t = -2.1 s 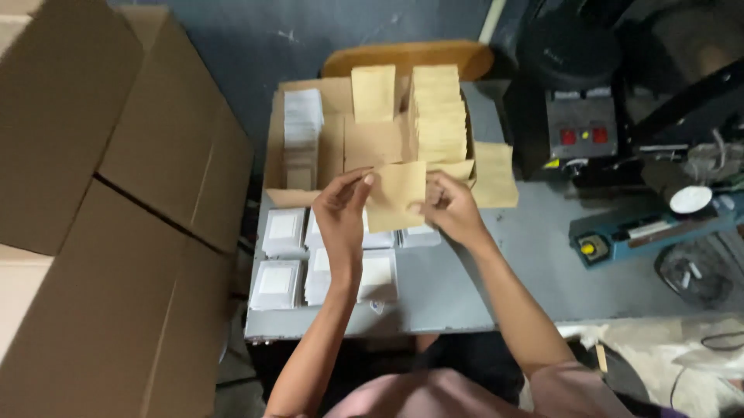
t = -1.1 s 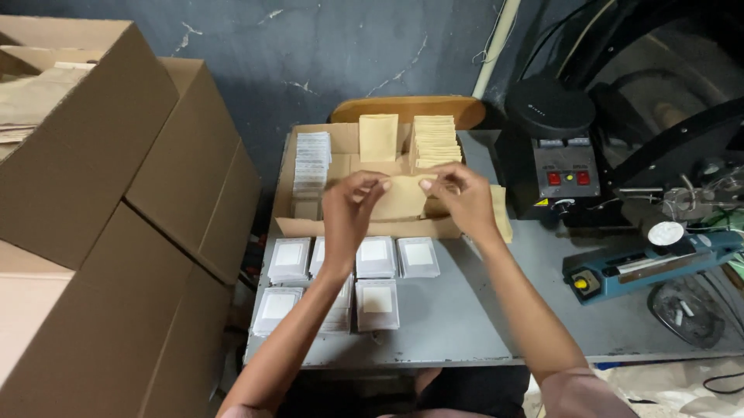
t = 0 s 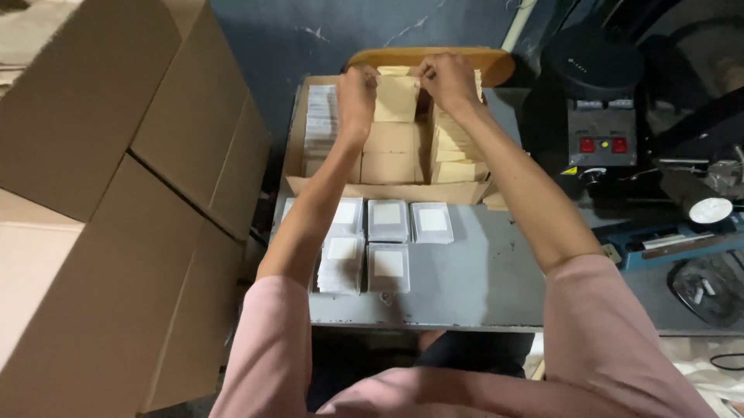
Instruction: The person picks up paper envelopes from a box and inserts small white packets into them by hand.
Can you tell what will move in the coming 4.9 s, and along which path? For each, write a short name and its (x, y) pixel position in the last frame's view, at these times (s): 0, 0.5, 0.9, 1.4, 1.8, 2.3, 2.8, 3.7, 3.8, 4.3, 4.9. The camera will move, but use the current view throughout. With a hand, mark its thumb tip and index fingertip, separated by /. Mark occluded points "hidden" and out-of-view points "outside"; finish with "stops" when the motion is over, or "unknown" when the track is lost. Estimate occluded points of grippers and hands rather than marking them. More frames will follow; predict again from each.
tan paper envelope: (396, 99) (394, 95) (396, 91) (401, 79) stops
tan paper envelope: (521, 163) (521, 163) (521, 163) (521, 163) (521, 163) (504, 171) (544, 144) (434, 130) (438, 134) (435, 145) (433, 144)
left hand: (360, 86)/(379, 83) (366, 84)/(377, 94) (373, 88)/(377, 75) (375, 89)/(360, 67) (392, 125)/(382, 114) (408, 162)/(403, 147) (414, 156)/(409, 145) (409, 144)/(400, 135) (412, 146)/(402, 132) (413, 155)/(405, 151) (413, 156)/(407, 153)
right hand: (420, 77)/(416, 81) (417, 77)/(412, 79) (426, 68)/(415, 74) (450, 63)/(450, 54) (525, 143)/(528, 136) (508, 195)/(526, 191) (558, 168)/(562, 177) (458, 142)/(468, 126) (461, 144)/(470, 130) (457, 153)/(476, 150) (454, 149)/(465, 151)

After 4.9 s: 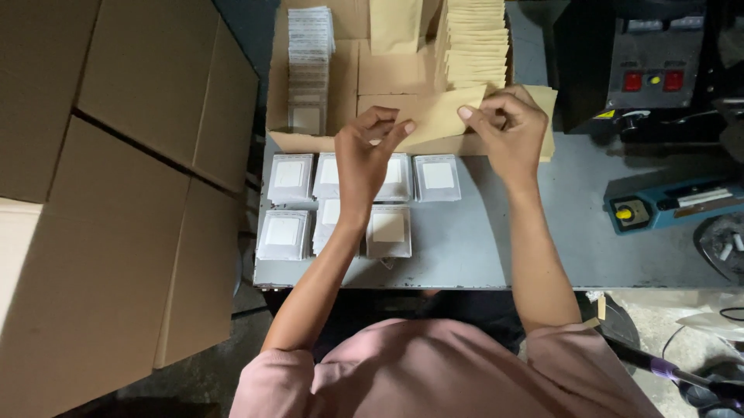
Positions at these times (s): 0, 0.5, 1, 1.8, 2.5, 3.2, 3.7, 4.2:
tan paper envelope: (437, 115) (439, 118) (434, 123) (433, 120) (391, 121) (382, 123) (376, 128) (365, 130)
left hand: (412, 123)/(406, 118) (407, 127)/(402, 121) (402, 117)/(404, 117) (393, 119)/(392, 111) (406, 128)/(340, 77) (398, 125)/(341, 82) (389, 125)/(332, 87) (374, 127)/(323, 114)
right hand: (465, 109)/(478, 111) (473, 113)/(474, 117) (480, 113)/(472, 125) (478, 108)/(473, 120) (414, 153)/(414, 145) (403, 159)/(406, 128) (413, 154)/(413, 149) (439, 181)/(458, 182)

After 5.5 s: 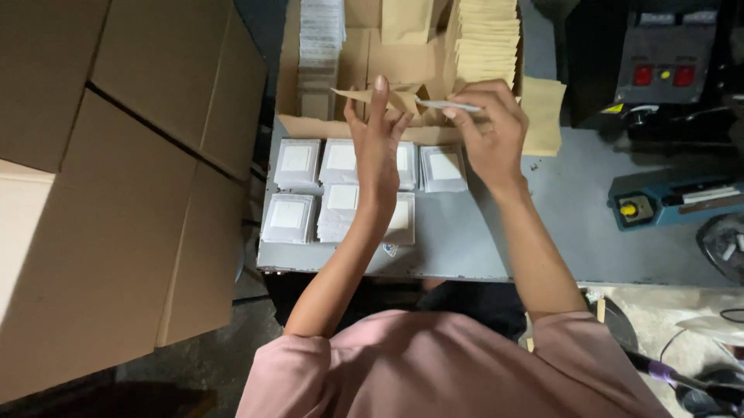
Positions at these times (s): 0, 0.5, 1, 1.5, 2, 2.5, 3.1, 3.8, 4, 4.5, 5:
tan paper envelope: (381, 99) (401, 103) (400, 108) (409, 112) (422, 121) (438, 127) (437, 142) (436, 141) (441, 146) (431, 153) (432, 139)
small white packet: (449, 106) (463, 111) (452, 115) (444, 119) (436, 123) hidden hidden hidden hidden hidden hidden
left hand: (381, 85)/(351, 94) (424, 83)/(367, 89) (423, 88)/(366, 97) (429, 95)/(373, 98) (397, 99)/(410, 110) (428, 112)/(427, 108) (408, 108)/(420, 117) (425, 123)/(423, 124) (422, 124)/(421, 124) (421, 129)/(415, 125) (414, 121)/(409, 116)
right hand: (445, 104)/(453, 98) (447, 112)/(464, 97) (447, 117)/(464, 105) (452, 124)/(455, 89) (432, 132)/(451, 94) (459, 118)/(456, 116) (452, 133)/(451, 114) (443, 128)/(455, 125) (464, 120)/(471, 133) (463, 120)/(459, 125) (462, 108)/(459, 107)

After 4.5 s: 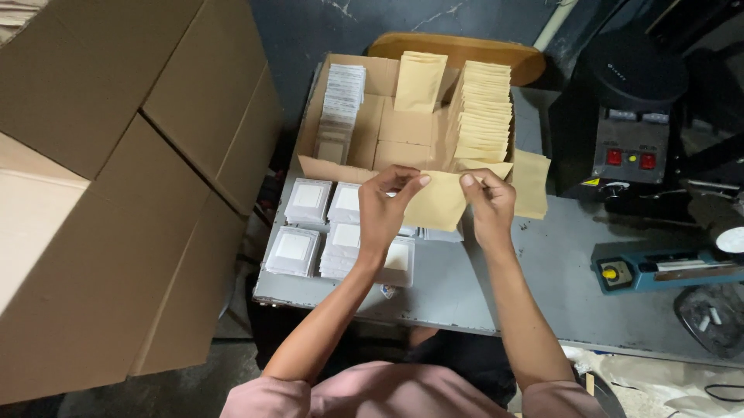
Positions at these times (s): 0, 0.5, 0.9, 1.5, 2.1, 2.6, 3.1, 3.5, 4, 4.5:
tan paper envelope: (436, 200) (440, 187) (441, 124) (430, 94) stops
left hand: (431, 177)/(426, 174) (427, 169)/(422, 165) (417, 110)/(419, 105) (406, 80)/(413, 74) (398, 74)/(405, 72) (396, 74)/(402, 72) (402, 81)/(397, 79) (397, 83)/(396, 79) (401, 81)/(382, 54) (426, 137)/(418, 121)
right hand: (465, 175)/(461, 179) (466, 165)/(463, 164) (465, 108)/(471, 98) (460, 82)/(452, 71) (450, 75)/(442, 71) (447, 77)/(439, 76) (473, 64)/(460, 67) (494, 81)/(493, 74) (562, 181)/(562, 175) (531, 203)/(552, 201)

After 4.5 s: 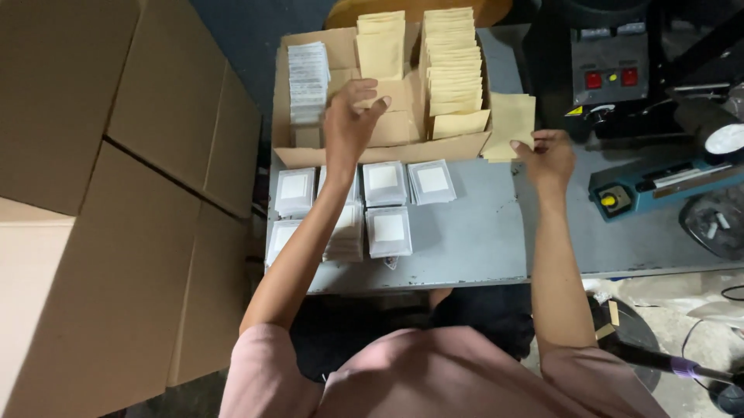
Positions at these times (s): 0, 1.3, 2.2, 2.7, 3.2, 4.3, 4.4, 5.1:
tan paper envelope: (510, 125) (431, 98) (407, 125) (410, 120) (409, 122) (420, 112) (421, 116) (429, 117)
left hand: (387, 100)/(377, 85) (367, 79)/(355, 89) (388, 139)/(379, 130) (390, 136)/(382, 125) (386, 139)/(378, 130) (406, 139)/(395, 135) (403, 144)/(392, 137) (397, 145)/(387, 131)
right hand: (514, 145)/(534, 138) (455, 94)/(457, 105) (435, 120)/(449, 99) (438, 124)/(456, 104) (431, 131)/(444, 110) (444, 123)/(448, 124) (441, 122)/(434, 118) (468, 116)/(456, 109)

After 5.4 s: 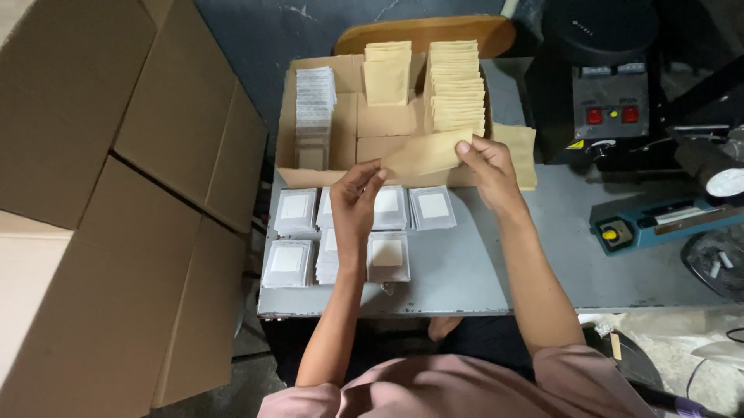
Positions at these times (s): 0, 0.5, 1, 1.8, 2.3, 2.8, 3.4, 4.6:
tan paper envelope: (425, 156) (413, 165) (390, 149) (381, 167) (363, 164) (363, 169) (360, 165) (376, 165)
small white packet: (432, 207) (432, 207) (432, 207) (432, 207) (432, 207) (427, 209) (439, 196) (419, 163)
left hand: (386, 172)/(385, 159) (374, 163)/(380, 163) (403, 167)/(330, 154) (393, 159)/(333, 150) (372, 154)/(324, 151) (371, 156)/(325, 151) (365, 156)/(322, 154) (391, 151)/(347, 158)
right hand: (466, 149)/(455, 141) (447, 163)/(437, 156) (411, 189)/(403, 160) (399, 203)/(390, 178) (444, 182)/(446, 172) (434, 221)/(456, 206) (452, 205)/(460, 193) (417, 167)/(427, 157)

